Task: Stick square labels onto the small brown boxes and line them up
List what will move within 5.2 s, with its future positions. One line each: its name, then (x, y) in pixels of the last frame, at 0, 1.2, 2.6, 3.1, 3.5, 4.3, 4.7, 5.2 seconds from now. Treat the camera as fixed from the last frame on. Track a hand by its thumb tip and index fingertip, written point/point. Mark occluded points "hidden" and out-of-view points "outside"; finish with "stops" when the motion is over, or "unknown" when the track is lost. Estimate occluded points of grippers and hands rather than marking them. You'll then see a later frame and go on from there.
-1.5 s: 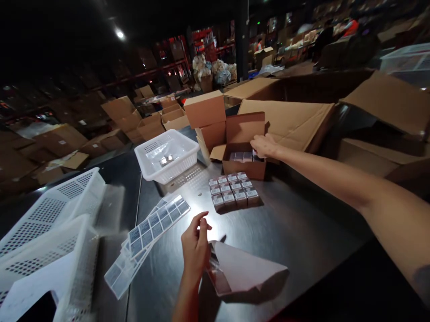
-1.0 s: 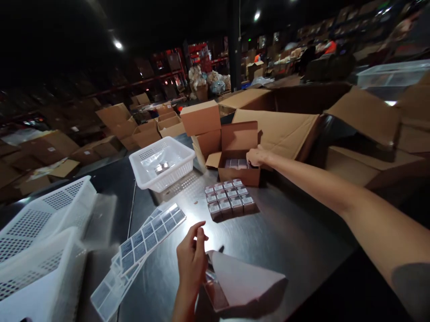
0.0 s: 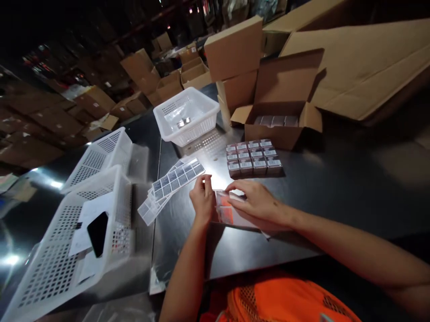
small brown box: (234, 170) (228, 184) (236, 188) (238, 186) (211, 177) (211, 177) (215, 178) (238, 184)
label sheet with curled white backing: (239, 216) (241, 247) (259, 246) (263, 245) (239, 208) (238, 205) (241, 212) (270, 246)
square silver label: (225, 195) (234, 180) (238, 188) (238, 188) (210, 176) (210, 176) (210, 177) hidden
left hand: (206, 176)/(211, 178) (236, 194)/(223, 175) (239, 197)/(228, 182) (241, 197)/(230, 183) (217, 182)/(199, 175) (219, 180)/(203, 179) (221, 179)/(205, 174) (243, 198)/(223, 180)
right hand: (230, 198)/(225, 193) (240, 195)/(234, 198) (244, 186)/(244, 165) (241, 187)/(247, 164) (232, 214)/(236, 190) (236, 214)/(232, 221) (233, 229)/(233, 236) (250, 180)/(252, 163)

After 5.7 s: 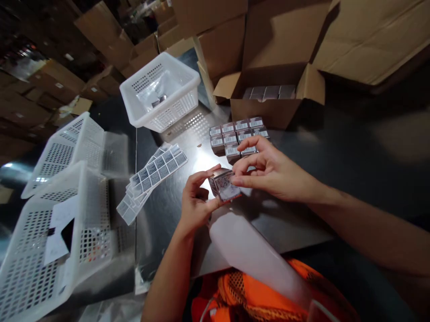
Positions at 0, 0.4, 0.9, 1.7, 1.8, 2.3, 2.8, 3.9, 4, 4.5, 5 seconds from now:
small brown box: (222, 185) (223, 185) (230, 197) (247, 82) (244, 92) (242, 94) stops
small brown box: (232, 155) (232, 155) (232, 155) (232, 155) (232, 155) (232, 155) (232, 155) (228, 161) (228, 162) (215, 175) (229, 185)
label sheet with curled white backing: (255, 253) (255, 250) (249, 253) (247, 234) (244, 227) (227, 209) (218, 199) (213, 264) (214, 264) (217, 266) (221, 269)
square silver label: (226, 186) (227, 186) (234, 200) hidden hidden hidden hidden hidden hidden hidden hidden
square silver label: hidden hidden hidden hidden hidden hidden (196, 180) (223, 137) (225, 141) (243, 170) (232, 186)
left hand: (230, 198)/(213, 177) (232, 197)/(214, 177) (237, 209)/(221, 183) (196, 175)/(199, 166) (186, 173)/(189, 165) (160, 172)/(168, 166) (183, 167)/(194, 174) (219, 175)/(208, 167) (216, 174)/(208, 167) (222, 184)/(208, 164) (228, 194)/(225, 172)
right hand: (233, 180)/(240, 153) (232, 180)/(240, 152) (236, 210)/(228, 160) (240, 85)/(245, 79) (230, 95)/(241, 96) (210, 123)/(209, 98) (200, 179)/(198, 175) (232, 168)/(224, 149) (235, 167)/(225, 149) (242, 177)/(247, 171) (236, 185)/(239, 157)

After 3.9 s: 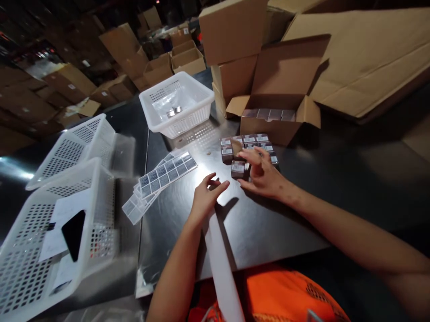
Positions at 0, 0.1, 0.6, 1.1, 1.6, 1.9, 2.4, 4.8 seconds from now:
small brown box: (238, 169) (238, 170) (224, 181) (236, 192) (239, 194) (240, 194) (241, 193) (202, 168)
label sheet with curled white backing: (220, 266) (221, 265) (228, 264) (232, 266) (233, 269) (233, 269) (235, 270) (229, 212)
square silver label: (236, 148) (238, 151) (258, 175) (244, 190) (245, 192) (245, 191) (243, 192) (198, 164)
left hand: (228, 181)/(217, 174) (226, 180)/(217, 174) (232, 189)/(220, 171) (237, 199)/(235, 179) (238, 201)/(238, 181) (239, 201)/(238, 181) (240, 202)/(240, 182) (209, 172)/(196, 165)
right hand: (241, 175)/(238, 157) (244, 175)/(239, 158) (257, 181)/(261, 176) (248, 189)/(250, 165) (248, 190)/(249, 166) (249, 190)/(249, 166) (244, 189)/(251, 164) unknown

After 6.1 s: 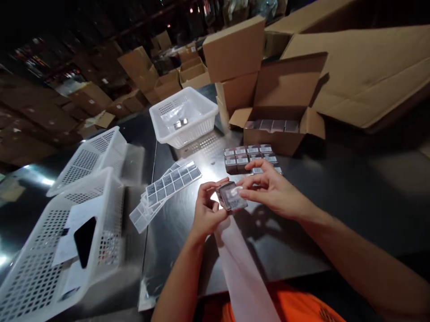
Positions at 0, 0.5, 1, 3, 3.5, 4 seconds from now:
small brown box: (229, 196) (231, 200) (232, 200) (252, 123) hidden hidden
label sheet with curled white backing: (241, 268) (242, 273) (242, 274) (201, 210) hidden hidden
left hand: (228, 210)/(217, 190) (232, 212)/(223, 192) (233, 212)/(223, 192) (107, 202)/(133, 212) unknown
right hand: (238, 191)/(247, 170) (238, 193)/(249, 171) (237, 192)/(248, 172) (244, 110)/(252, 123) (185, 176)/(180, 168) (183, 182)/(180, 185)

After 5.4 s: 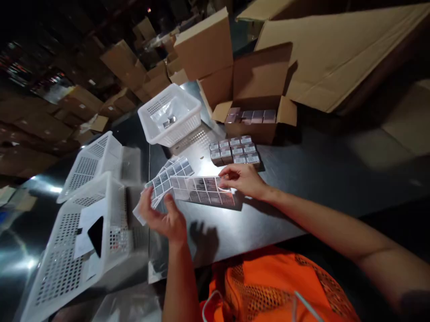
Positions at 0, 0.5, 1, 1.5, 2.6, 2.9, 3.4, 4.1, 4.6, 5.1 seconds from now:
small brown box: (240, 161) (240, 161) (240, 161) (240, 161) (228, 185) (230, 186) stops
sheet of square silver labels: (204, 191) (204, 202) (201, 206) (199, 209) (209, 213) stops
square silver label: (225, 183) (227, 191) (224, 196) (218, 193) (233, 168) (231, 184) stops
left hand: (167, 191)/(149, 185) (207, 176)/(210, 176) (208, 178)/(209, 184) (208, 179)/(204, 189) (229, 193)/(219, 176) (226, 194)/(220, 178) stops
right hand: (219, 185)/(220, 179) (223, 188)/(219, 182) (220, 194)/(220, 194) (218, 196)/(220, 199) (239, 169)/(243, 166) (231, 179)/(238, 163) (231, 183)/(240, 165) stops

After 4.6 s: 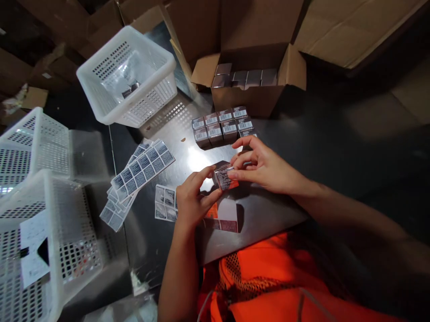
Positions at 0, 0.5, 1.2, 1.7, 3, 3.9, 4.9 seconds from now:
small brown box: (224, 176) (225, 177) (222, 173) (186, 165) (220, 183) (220, 182) (225, 185)
sheet of square silver labels: (198, 209) (198, 209) (198, 209) (191, 208) (203, 220) stops
square silver label: (226, 177) (227, 177) (222, 173) (186, 163) hidden hidden hidden
left hand: (222, 186)/(213, 167) (222, 186)/(214, 168) (222, 185)/(210, 167) (193, 171)/(174, 163) (219, 196)/(206, 178) (219, 195)/(207, 177) (224, 197)/(215, 175)
right hand: (228, 175)/(234, 151) (228, 175)/(235, 151) (224, 169)/(243, 139) (214, 201)/(207, 197) (227, 183)/(234, 152) (226, 183)/(234, 153) (226, 194)/(215, 155)

